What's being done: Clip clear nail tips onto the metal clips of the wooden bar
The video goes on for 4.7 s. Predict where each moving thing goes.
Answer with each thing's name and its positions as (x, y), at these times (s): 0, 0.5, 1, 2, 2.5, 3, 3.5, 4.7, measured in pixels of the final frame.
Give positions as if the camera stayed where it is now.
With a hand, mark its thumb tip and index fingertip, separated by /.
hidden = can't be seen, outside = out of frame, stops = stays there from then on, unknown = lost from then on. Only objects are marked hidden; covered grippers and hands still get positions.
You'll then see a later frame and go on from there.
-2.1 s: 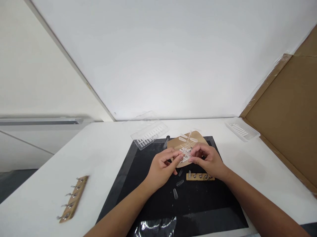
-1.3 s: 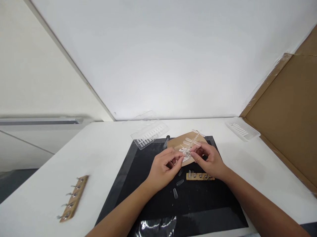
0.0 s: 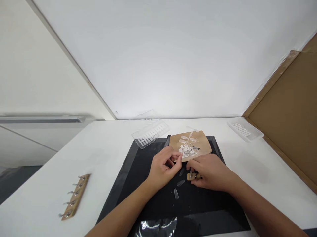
clear plastic sprue of nail tips: (188, 139) (189, 139) (176, 136) (197, 138) (193, 145) (189, 151) (188, 171) (186, 173)
left hand: (181, 156)/(183, 158) (181, 157)/(183, 157) (174, 151)/(176, 150) (183, 162)/(185, 164) (182, 156)/(183, 156) (181, 155)/(183, 154) (183, 160)/(189, 157) (170, 153)/(175, 156)
right hand: (194, 180)/(190, 171) (194, 179)/(186, 164) (179, 197)/(178, 176) (196, 146)/(195, 147) (195, 150)/(196, 153) (193, 152)/(195, 156) (192, 154)/(193, 158) (196, 183)/(185, 184)

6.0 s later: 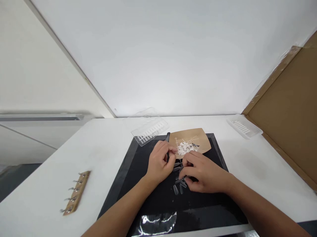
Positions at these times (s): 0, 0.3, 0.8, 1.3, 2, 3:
clear plastic sprue of nail tips: (180, 167) (182, 164) (185, 153) (181, 140) (179, 136) (182, 136)
left hand: (171, 150)/(176, 153) (172, 154)/(183, 147) (183, 160)/(189, 156) (174, 148)/(176, 146) (174, 146)/(175, 144) (177, 146)/(175, 143)
right hand: (187, 177)/(181, 179) (190, 176)/(183, 174) (193, 152)/(187, 150) (193, 158)/(193, 159) (188, 186)/(185, 191) (188, 180)/(186, 186)

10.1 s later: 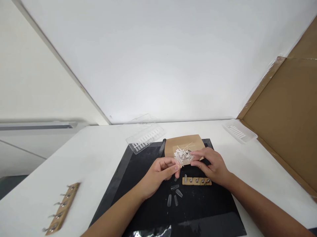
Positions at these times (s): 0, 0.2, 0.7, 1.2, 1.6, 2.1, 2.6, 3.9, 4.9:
clear plastic sprue of nail tips: (182, 161) (182, 161) (182, 161) (183, 160) (183, 160) (183, 160) (183, 160) (186, 156) (199, 138)
clear nail tip: hidden hidden hidden hidden hidden hidden (189, 159) (180, 179) (180, 179)
left hand: (181, 165)/(177, 176) (181, 165)/(177, 176) (182, 165)/(176, 176) (182, 166)/(178, 175) (182, 166)/(177, 174) (182, 166)/(178, 174) (182, 167)/(178, 175) (181, 162)/(178, 168) (178, 159)/(176, 159)
right hand: (193, 162)/(190, 154) (193, 162)/(190, 155) (193, 161)/(191, 155) (193, 160)/(191, 155) (192, 162)/(190, 153) (190, 162)/(191, 156) (194, 159)/(194, 160) (195, 160)/(194, 152) (211, 140)/(210, 142)

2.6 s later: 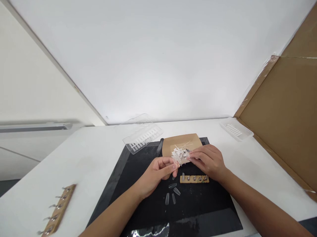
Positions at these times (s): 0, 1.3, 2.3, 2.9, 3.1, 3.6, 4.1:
clear plastic sprue of nail tips: (180, 159) (183, 155) (196, 137) (225, 129) (226, 129) hidden hidden
clear nail tip: (186, 158) (178, 178) stops
left hand: (179, 165)/(175, 173) (178, 161)/(176, 166) (175, 158)/(174, 158) (168, 155)/(163, 166) (164, 154)/(161, 160) (154, 153)/(158, 155) (160, 155)/(156, 153)
right hand: (191, 157)/(191, 158) (192, 159)/(191, 150) (207, 138)/(206, 140) (223, 135)/(225, 131) (225, 137)/(226, 134) (221, 136)/(219, 137) (217, 138)/(213, 136)

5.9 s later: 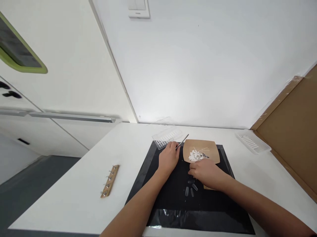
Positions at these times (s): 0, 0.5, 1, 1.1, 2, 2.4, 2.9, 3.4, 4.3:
dark nail file: (181, 143) (181, 143) (181, 142) (181, 142) (181, 142) (180, 141) (180, 141) (181, 140) (200, 151)
clear nail tip: hidden hidden hidden hidden hidden hidden (197, 177) (197, 173) (208, 153)
left hand: (178, 147)/(177, 147) (178, 147)/(178, 147) (178, 147)/(177, 147) (178, 147)/(177, 147) (177, 146)/(177, 146) (176, 146)/(176, 146) (176, 145)/(176, 145) (177, 145)/(177, 145) (193, 157)/(196, 155)
right hand: (197, 172)/(194, 175) (198, 175)/(196, 175) (196, 181)/(195, 175) (199, 184)/(196, 175) (200, 179)/(195, 178) (200, 181)/(195, 178) (203, 182)/(197, 181) (203, 176)/(197, 177) (210, 153)/(213, 159)

